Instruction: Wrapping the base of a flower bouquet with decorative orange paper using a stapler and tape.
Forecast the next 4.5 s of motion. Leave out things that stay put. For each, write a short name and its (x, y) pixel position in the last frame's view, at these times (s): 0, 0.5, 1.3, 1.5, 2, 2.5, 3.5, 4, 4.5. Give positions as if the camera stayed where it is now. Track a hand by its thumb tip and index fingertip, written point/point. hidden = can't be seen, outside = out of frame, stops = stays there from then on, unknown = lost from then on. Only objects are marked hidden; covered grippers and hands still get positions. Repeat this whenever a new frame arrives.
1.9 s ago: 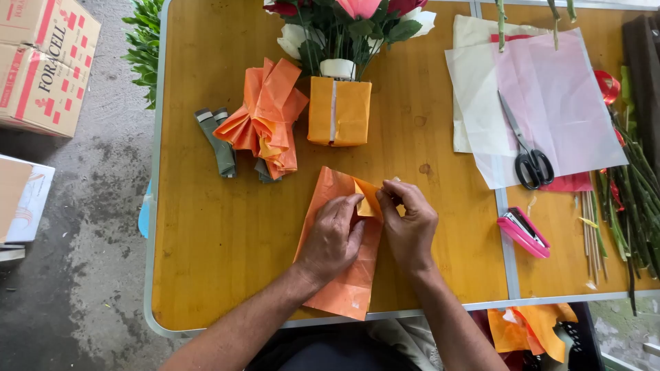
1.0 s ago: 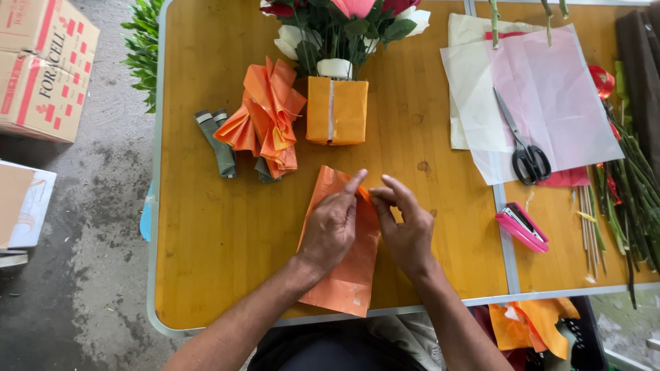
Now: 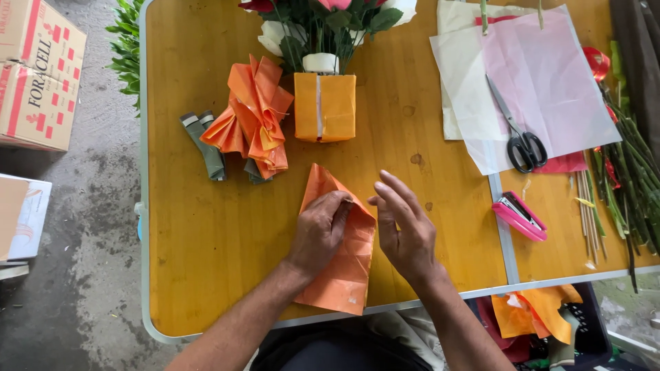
orange paper sheet: (343, 244) (340, 244) (344, 244) (344, 245) (350, 245) (354, 257) (358, 222) stops
left hand: (352, 204)/(358, 203) (352, 206)/(356, 203) (354, 207)/(360, 192) (357, 212)/(359, 196) (303, 256)/(319, 251) (326, 313)/(327, 275) (330, 241)/(326, 215) (331, 250)/(322, 208) (320, 241)/(317, 184)
right hand: (385, 203)/(375, 186) (359, 209)/(357, 196) (380, 187)/(384, 174) (384, 186)/(394, 168) (371, 242)/(366, 238) (393, 352)/(377, 266) (383, 240)/(388, 226) (380, 234)/(394, 200) (380, 229)/(388, 225)

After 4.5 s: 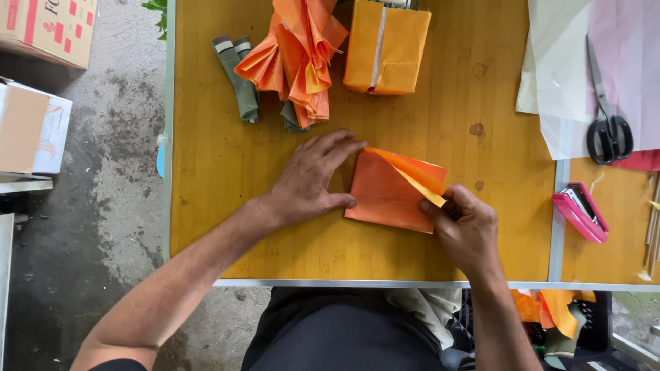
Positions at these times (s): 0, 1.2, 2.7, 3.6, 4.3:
orange paper sheet: (397, 190) (400, 190) (393, 207) stops
left hand: (356, 205)/(364, 143) (356, 205)/(380, 152) (361, 197)/(358, 198) (359, 205)/(360, 208) (356, 206)/(367, 208)
right hand: (422, 202)/(431, 199) (412, 207)/(426, 193) (441, 221)/(416, 225) (436, 226)/(412, 223) (434, 227)/(411, 223)

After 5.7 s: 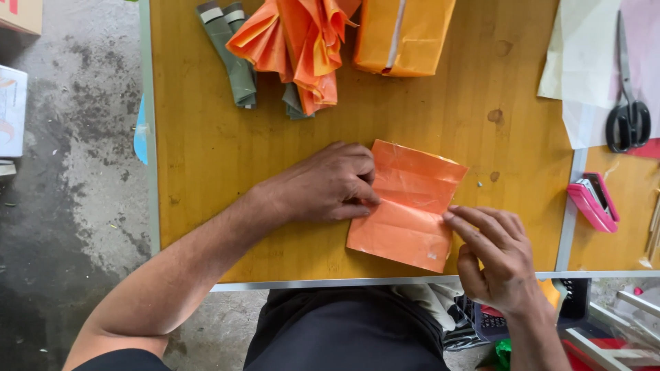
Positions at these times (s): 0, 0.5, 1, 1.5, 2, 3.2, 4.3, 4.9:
orange paper sheet: (407, 206) (409, 201) (407, 205) (415, 194) stops
left hand: (375, 214)/(373, 207) (372, 213)/(359, 204) (372, 213)/(365, 207) (367, 213)/(365, 209) (365, 207)/(353, 208) (364, 214)/(349, 207) (363, 211)/(378, 194) (364, 208)/(370, 206)
right hand: (473, 242)/(448, 220) (403, 232)/(389, 220) (386, 267)/(402, 226) (408, 244)/(418, 225) (433, 223)/(433, 220) (428, 223)/(445, 198) (431, 226)/(429, 223) (438, 225)/(426, 223)

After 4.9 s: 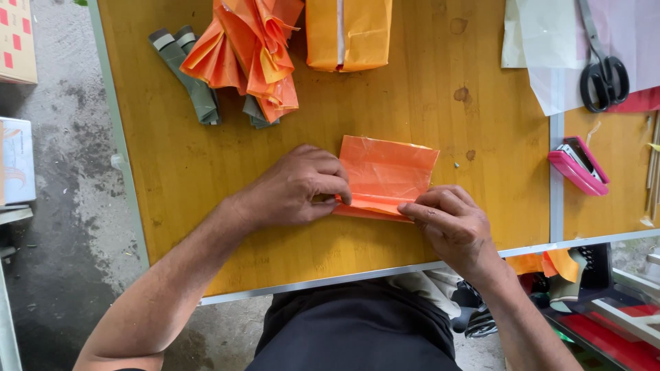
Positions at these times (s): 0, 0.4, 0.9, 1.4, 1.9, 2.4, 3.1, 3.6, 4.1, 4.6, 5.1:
orange paper sheet: (385, 179) (386, 179) (386, 178) (390, 179) (397, 196) (405, 186) (400, 192) (398, 190) (399, 196) (408, 187) (410, 177)
left hand: (340, 204)/(344, 202) (338, 203)/(340, 206) (343, 209)/(333, 208) (354, 210)/(346, 207) (379, 189)/(377, 193) (369, 162)/(383, 151) (377, 183)/(369, 170) (376, 179)/(374, 172) (375, 180)/(379, 166) (383, 170)/(391, 168) (377, 157)/(390, 139)
right hand: (417, 211)/(403, 211) (417, 208)/(401, 206) (417, 223)/(403, 208) (387, 218)/(391, 211) (421, 210)/(423, 190) (434, 173)/(431, 164) (431, 174)/(422, 178) (423, 192)/(423, 177) (423, 185)/(423, 157) (429, 187)/(431, 176) (433, 173)/(436, 161)

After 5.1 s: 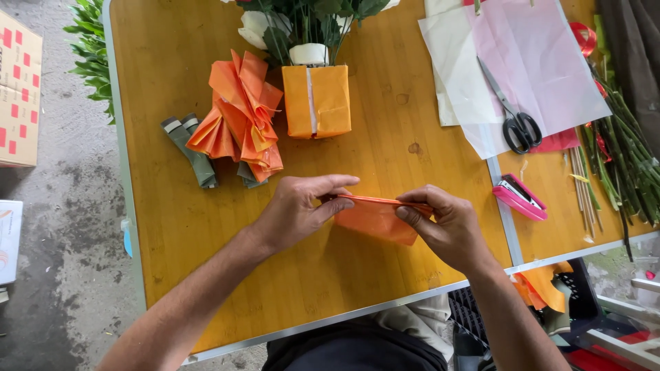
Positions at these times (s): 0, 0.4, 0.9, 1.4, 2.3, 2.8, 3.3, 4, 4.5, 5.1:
orange paper sheet: (378, 215) (390, 189) (383, 200) (380, 198) (390, 195) (394, 197) (384, 199) (365, 211) (361, 215) (361, 218)
left hand: (349, 201)/(357, 186) (357, 202)/(350, 208) (358, 206)/(357, 196) (353, 193)/(355, 182) (371, 201)/(368, 197) (368, 199)/(365, 196) (348, 203)/(351, 207) (346, 207)/(348, 205) (335, 217)/(341, 210) (331, 227)/(335, 226)
right hand: (397, 211)/(398, 201) (409, 212)/(397, 219) (411, 209)/(406, 202) (407, 199)/(408, 196) (407, 211)/(404, 195) (418, 204)/(413, 189) (413, 215)/(418, 170) (378, 210)/(376, 204) (392, 215)/(383, 208) (392, 217)/(384, 221)

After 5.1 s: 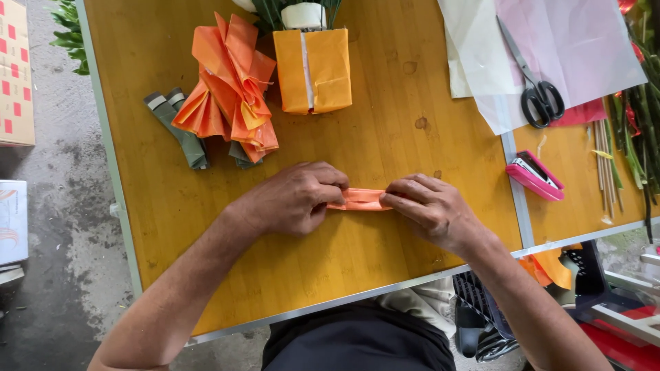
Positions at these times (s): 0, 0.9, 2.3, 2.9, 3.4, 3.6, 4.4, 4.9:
orange paper sheet: (361, 199) (360, 200) (346, 103) (295, 68) (333, 41) (342, 18) (413, 80) (410, 86)
left hand: (329, 208)/(333, 208) (345, 212)/(338, 193) (356, 37)/(364, 39) (322, 22)/outside (381, 37)/outside (365, 35)/(371, 32) (384, 85)/(406, 18) (417, 81)/(440, 49)
right hand: (394, 197)/(386, 202) (377, 196)/(385, 188) (353, 166)/(352, 146) outside/(287, 9) outside outside (456, 43)/(470, 44) (438, 70)/(437, 51)

